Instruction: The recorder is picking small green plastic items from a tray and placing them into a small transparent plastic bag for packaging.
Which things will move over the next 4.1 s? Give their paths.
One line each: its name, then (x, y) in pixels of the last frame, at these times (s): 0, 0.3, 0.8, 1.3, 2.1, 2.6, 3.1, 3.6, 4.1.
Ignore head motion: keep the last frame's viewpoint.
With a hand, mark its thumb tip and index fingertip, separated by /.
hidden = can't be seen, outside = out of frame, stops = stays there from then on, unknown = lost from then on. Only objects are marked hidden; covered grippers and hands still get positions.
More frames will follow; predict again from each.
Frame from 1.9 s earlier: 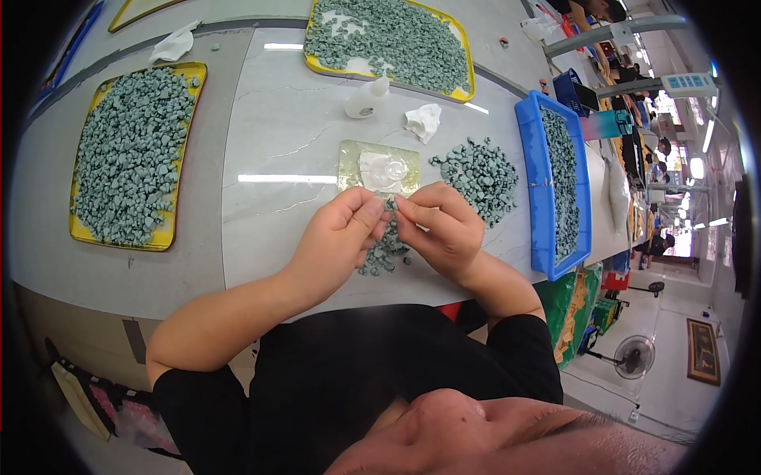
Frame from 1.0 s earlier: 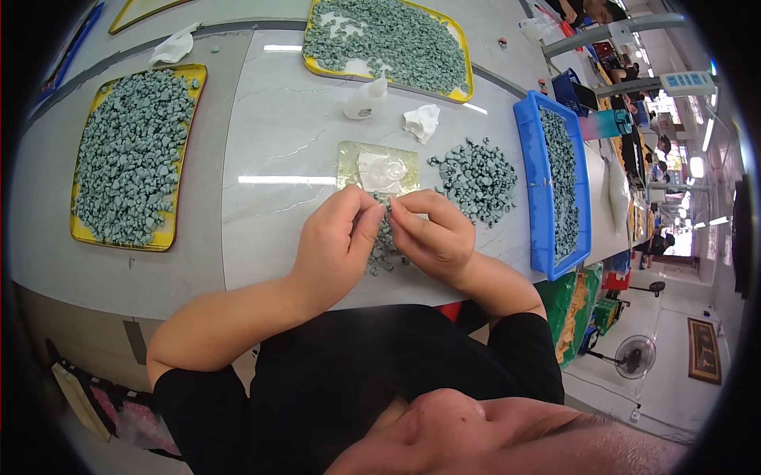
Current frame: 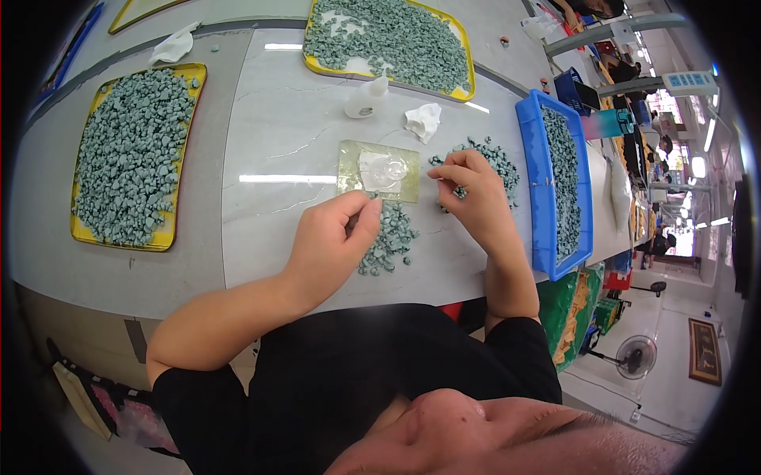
small dark green plastic piece: hidden (437, 161) (427, 168) (454, 169) (414, 163) (408, 188) (401, 205) (384, 223) (380, 224)
small green plastic piece: hidden hidden (319, 167) (410, 175) (388, 189) hidden hidden hidden hidden
left hand: (379, 206)/(363, 233) (383, 218)/(372, 234) (311, 141)/(324, 131) (399, 169)/(406, 165) (383, 191)/(386, 183) (379, 185)/(379, 210) (382, 187)/(367, 229) (373, 204)/(370, 243) (366, 209)/(371, 243)
right hand: (445, 187)/(436, 169) (450, 170)/(443, 152) (439, 180)/(434, 167) (460, 182)/(460, 171) (428, 183)/(424, 167) (416, 199)/(417, 193) (403, 220)/(411, 210) (390, 232)/(394, 228) (383, 242)/(389, 227)

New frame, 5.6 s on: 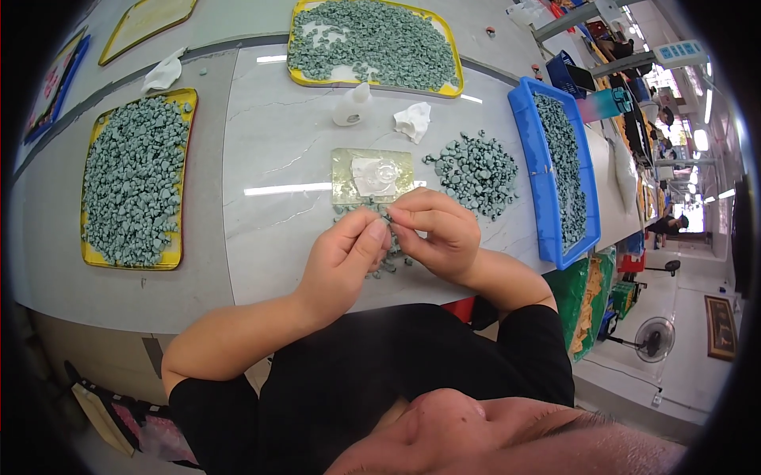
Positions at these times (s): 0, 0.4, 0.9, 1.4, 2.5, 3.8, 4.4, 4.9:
small dark green plastic piece: hidden hidden (428, 156) (433, 155) (400, 211) (403, 183) (390, 204) (385, 222)
left hand: (377, 224)/(381, 245) (375, 226)/(381, 243) (386, 242)/(380, 261) (382, 228)/(387, 215) (395, 227)/(394, 224) (363, 215)/(370, 206) (358, 207)/(360, 215) (367, 209)/(357, 249)
right hand: (394, 227)/(392, 212) (389, 226)/(389, 215) (445, 169)/(435, 153) (444, 164)/(438, 153) (412, 226)/(410, 212) (410, 196)/(406, 182) (399, 211)/(395, 206) (392, 241)/(392, 227)

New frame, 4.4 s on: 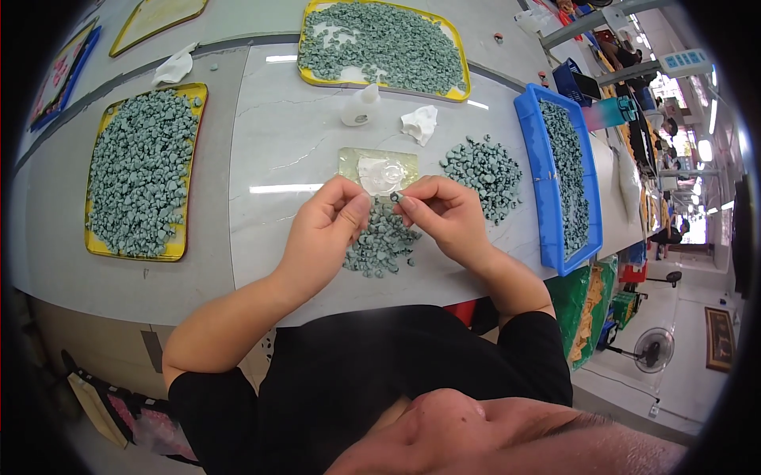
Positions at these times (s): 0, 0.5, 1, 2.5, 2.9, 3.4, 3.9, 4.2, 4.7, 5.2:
small dark green plastic piece: (396, 197) (391, 213) (365, 224) hidden hidden hidden hidden hidden hidden hidden
left hand: (366, 198)/(366, 206) (374, 199)/(363, 238) (356, 209)/(365, 241) (426, 237)/(413, 245) (549, 305)/(531, 317) (529, 434)/(511, 437) outside outside outside (445, 410)/(420, 425)
right hand: (404, 204)/(401, 199) (397, 232)/(398, 217) (375, 239)/(375, 226) (496, 201)/(501, 175) (608, 295)/(616, 294) (599, 364)/(597, 360) (543, 437)/(540, 431) (582, 448)/(573, 445) (652, 398)/(648, 399) (677, 302)/(672, 310)

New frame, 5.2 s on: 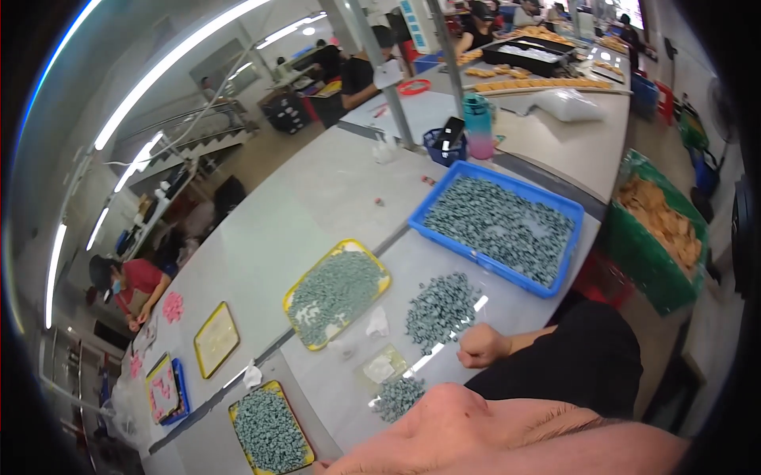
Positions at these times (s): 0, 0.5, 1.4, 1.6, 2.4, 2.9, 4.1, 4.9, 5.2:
pile of green plastic pieces: (400, 398) (400, 398) (400, 398) (400, 398) (416, 407) (411, 405) (361, 439) (364, 434) (284, 448)
left hand: (332, 457)/(328, 461) outside/(310, 473) outside outside (364, 446)/(350, 429) (330, 441)/(320, 427) outside/(269, 468) outside outside
right hand: (458, 356)/(476, 354) (436, 428)/(449, 434) (399, 437)/(412, 441) (403, 426)/(413, 431) (371, 433)/(356, 427) (358, 425)/(340, 412) outside/(277, 472) (242, 474)/outside outside

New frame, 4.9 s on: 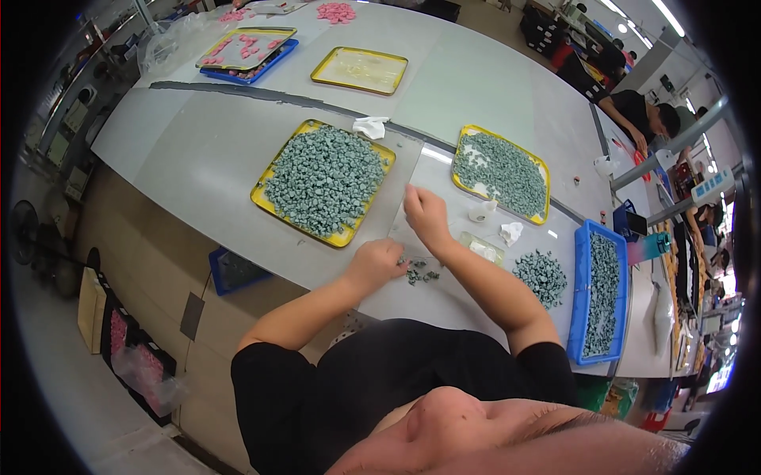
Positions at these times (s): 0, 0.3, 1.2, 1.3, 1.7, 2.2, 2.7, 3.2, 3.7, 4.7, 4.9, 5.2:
pile of green plastic pieces: (415, 268) (337, 205) hidden hidden hidden hidden hidden hidden hidden hidden hidden hidden
small bunch of green plastic pieces: hidden (418, 301) (429, 260) (432, 262) (466, 264) (492, 263) (455, 187) hidden hidden hidden hidden hidden
left hand: (402, 262)/(396, 253) (350, 206)/(345, 206) (416, 260)/(413, 220) (426, 269)/(428, 227) (479, 275)/(483, 255) (494, 262)/(491, 260) (455, 174)/(444, 172) (477, 263)/(482, 257) (517, 213)/(519, 204) (616, 228)/(620, 208) (617, 223)/(619, 210) (616, 212)/(612, 205)
right hand: (405, 188)/(408, 207) (362, 165)/(352, 177) (432, 285)/(438, 246) (448, 281)/(451, 249) (527, 289)/(526, 278) (581, 311)/(581, 305) (593, 308)/(592, 302) (586, 310)/(585, 304) (605, 290)/(611, 278) (627, 305)/(631, 295) stops

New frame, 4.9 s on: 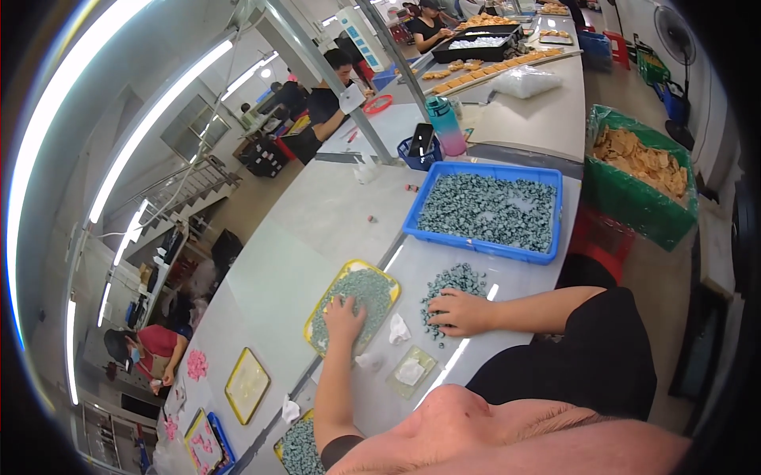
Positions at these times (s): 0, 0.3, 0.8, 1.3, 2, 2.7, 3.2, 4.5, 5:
handful of green plastic pieces: (346, 311) (342, 317) (298, 355) (344, 431) (342, 437) (342, 437) (342, 437) (339, 442) (338, 433)
handful of green plastic pieces: hidden hidden hidden hidden hidden (321, 355) (302, 389) (343, 438) (342, 429)
left hand: (364, 309)/(353, 299) (353, 309)/(347, 309) (296, 342)/(304, 348) (348, 426)/(341, 424) (323, 405)/(303, 393) (330, 351)/(326, 350) (302, 382)/(307, 383) (364, 433)/(348, 426) (359, 420)/(349, 416)
right hand: (444, 331)/(433, 324) (443, 339)/(432, 333) (413, 365)/(401, 359) (399, 376)/(387, 370) (395, 376)/(383, 371) (392, 373)/(380, 367) (395, 374)/(383, 369) stops

